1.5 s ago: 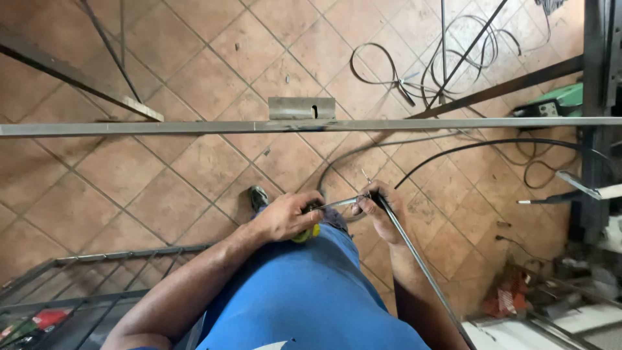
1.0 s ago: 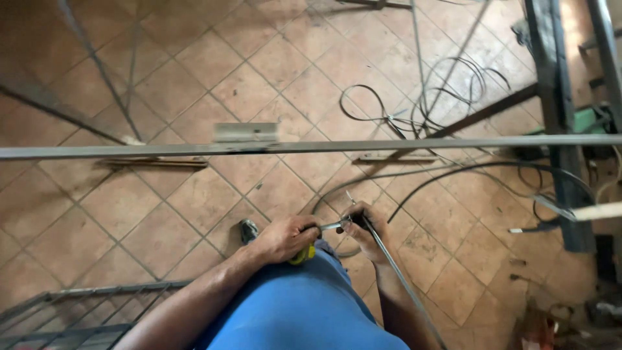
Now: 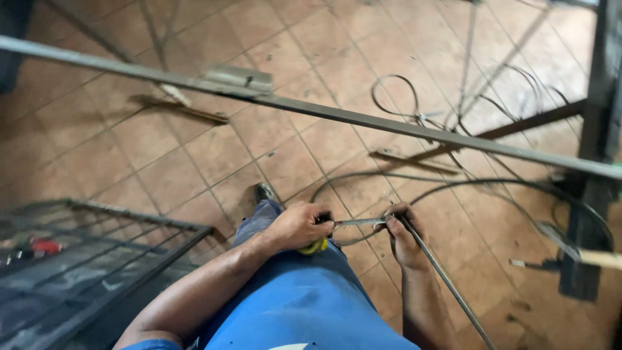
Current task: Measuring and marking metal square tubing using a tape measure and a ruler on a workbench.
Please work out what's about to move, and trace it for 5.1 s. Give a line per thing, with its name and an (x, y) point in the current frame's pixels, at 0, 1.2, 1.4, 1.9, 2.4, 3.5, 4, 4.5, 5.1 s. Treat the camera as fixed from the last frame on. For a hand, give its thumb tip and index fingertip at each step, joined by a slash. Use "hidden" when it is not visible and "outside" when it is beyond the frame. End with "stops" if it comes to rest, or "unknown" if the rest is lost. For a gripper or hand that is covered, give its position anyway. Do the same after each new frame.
yellow tape measure: (313, 244) (149, 59) (149, 58) (146, 60) (150, 63) stops
long pointed metal scribing rod: (443, 275) (340, 130) (322, 129) (320, 124) (336, 131) (333, 116) stops
left hand: (333, 225)/(331, 223) (150, 30)/(151, 34) (158, 34)/(159, 36) (157, 37)/(158, 39) stops
right hand: (389, 217)/(387, 214) (316, 55)/(304, 68) (308, 52)/(301, 68) (301, 55)/(304, 60) (302, 72)/(305, 74) (303, 60)/(301, 74) stops

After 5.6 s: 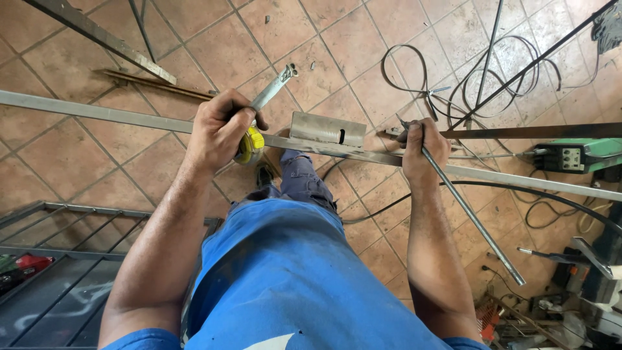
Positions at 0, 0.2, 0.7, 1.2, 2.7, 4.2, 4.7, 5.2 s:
yellow tape measure: (251, 145) (251, 145) (250, 145) (251, 146) (274, 163) (588, 262) (598, 218) outside
long pointed metal scribing rod: (461, 200) (460, 200) (460, 201) (459, 202) (488, 264) outside outside outside
left hand: (254, 114)/(257, 122) (253, 113)/(256, 121) (252, 113)/(256, 121) (254, 112)/(256, 122) (274, 131)/(277, 133) (560, 246)/(557, 243) (615, 205)/(589, 202) outside
right hand: (416, 123)/(408, 135) (416, 123)/(408, 135) (415, 123)/(407, 134) (417, 124)/(407, 135) (443, 174)/(427, 171) outside outside outside

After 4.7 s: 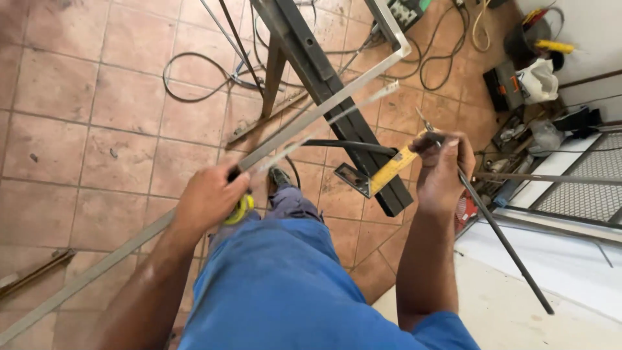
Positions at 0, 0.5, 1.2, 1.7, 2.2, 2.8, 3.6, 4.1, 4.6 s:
yellow tape measure: (238, 207) (294, 150) (185, 220) (189, 219) (245, 230) (298, 177) (358, 117) stops
long pointed metal scribing rod: (485, 211) (499, 137) (418, 106) (404, 120) (454, 204) (498, 253) (542, 146) (400, 146) (384, 142)
try square with yellow ruler blade: (391, 170) (391, 170) (391, 170) (391, 170) (391, 170) (391, 170) (380, 165) (231, 131) (231, 122)
left hand: (252, 173)/(239, 184) (306, 113)/(297, 122) (184, 194)/(171, 206) (185, 196)/(176, 207) (261, 206)/(250, 201) (388, 128)/(385, 112) (364, 202)/(376, 179) (271, 183)/(262, 164) (268, 182)/(258, 158)
right hand: (457, 137)/(439, 137) (468, 77)/(455, 79) (355, 76)/(343, 66) (317, 116)/(311, 116) (401, 138)/(386, 144) (471, 178)/(452, 179) (506, 96)/(506, 74) (299, 151)/(301, 142) (283, 148)/(292, 146)

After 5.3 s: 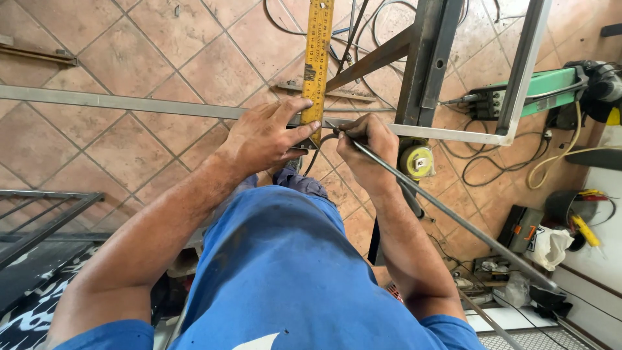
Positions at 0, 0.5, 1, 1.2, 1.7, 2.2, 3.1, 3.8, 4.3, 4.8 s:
yellow tape measure: (418, 161) (418, 161) (418, 161) (418, 161) (418, 161) (418, 161) (418, 161) (418, 161) (377, 192) (223, 199)
long pointed metal scribing rod: (439, 207) (436, 210) (397, 227) (381, 234) (397, 235) (403, 227) (544, 344) (446, 135) (348, 118) (240, 100)
try square with yellow ruler blade: (316, 73) (319, 74) (318, 73) (320, 72) (319, 75) (319, 72) (418, 226) (408, 218) stops
left hand: (302, 151)/(314, 125) (306, 150)/(318, 124) (307, 148)/(317, 125) (306, 148)/(316, 124) (303, 150)/(317, 125) (299, 151)/(318, 123) (388, 215)/(384, 205) (392, 212)/(379, 207) (365, 222)/(405, 180) (212, 207)/(235, 168)
right hand: (345, 132)/(354, 136) (342, 137)/(346, 133) (336, 140)/(339, 144) (334, 143)/(334, 148) (338, 145)/(338, 148) (333, 169)/(333, 171) (484, 272)/(489, 269) (414, 182)/(454, 164) (364, 218)/(388, 181) (230, 200)/(243, 188)

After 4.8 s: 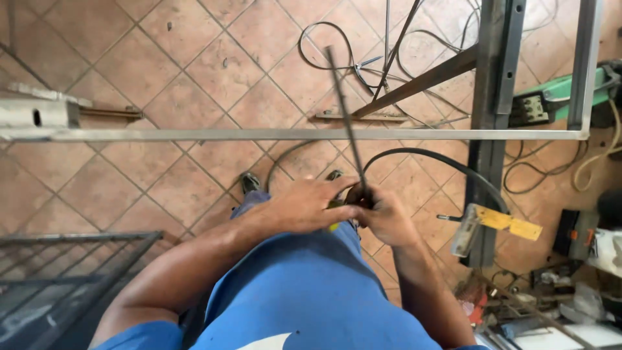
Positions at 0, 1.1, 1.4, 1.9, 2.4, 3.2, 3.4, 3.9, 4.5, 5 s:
yellow tape measure: (337, 212) (215, 186) (188, 175) (213, 167) (213, 163) (413, 154) (422, 150) (377, 147) (315, 148) (303, 158)
long pointed metal scribing rod: (348, 126) (468, 120) (490, 113) (323, 134) (319, 130) (425, 180) (429, 185) (407, 180) (363, 165) (336, 190)
left hand: (356, 212)/(362, 180) (241, 168)/(246, 176) (213, 151)/(210, 171) (239, 145)/(234, 163) (236, 140)/(229, 159) (456, 140)/(435, 144) (464, 133)/(447, 136) (418, 129)/(396, 129) (335, 122)/(320, 125) (337, 139)/(334, 146)
right hand: (343, 213)/(350, 202) (423, 165)/(424, 163) (433, 157)/(426, 152) (365, 165)/(368, 146) (365, 166)/(363, 153) (436, 198)/(437, 187) (442, 205)/(438, 193) (423, 194)/(417, 182) (394, 180)/(385, 170) (375, 185)/(366, 176)

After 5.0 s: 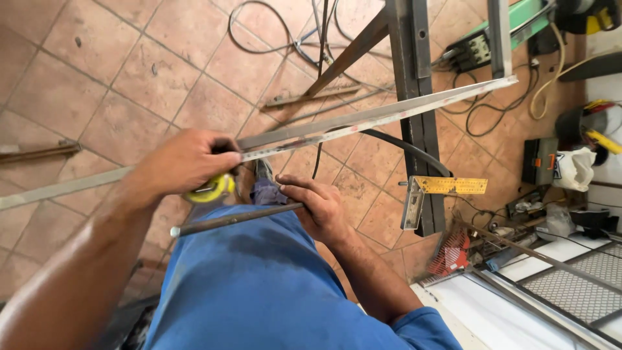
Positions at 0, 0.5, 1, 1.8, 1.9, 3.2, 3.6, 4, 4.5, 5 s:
yellow tape measure: (210, 187) (88, 224) (88, 248) (99, 241) (140, 214) (273, 141) (282, 141) stops
long pointed metal scribing rod: (248, 216) (189, 235) (154, 245) (214, 216) (234, 203) (329, 162) (351, 156) (512, 130) (478, 120) (467, 111)
left hand: (238, 158)/(239, 166) (121, 190)/(125, 204) (114, 216)/(117, 220) (135, 209)/(143, 226) (172, 184)/(168, 198) (298, 117)/(292, 128) (311, 115)/(301, 125) (308, 119)/(306, 122) stops
right hand: (289, 198)/(279, 190) (248, 232)/(240, 217) (215, 244)/(209, 230) (273, 244)/(268, 226) (299, 225)/(293, 209) (393, 168)/(381, 158) (385, 170)/(377, 160) (465, 141)/(414, 144) (361, 124)/(367, 119) (352, 121)/(362, 118)

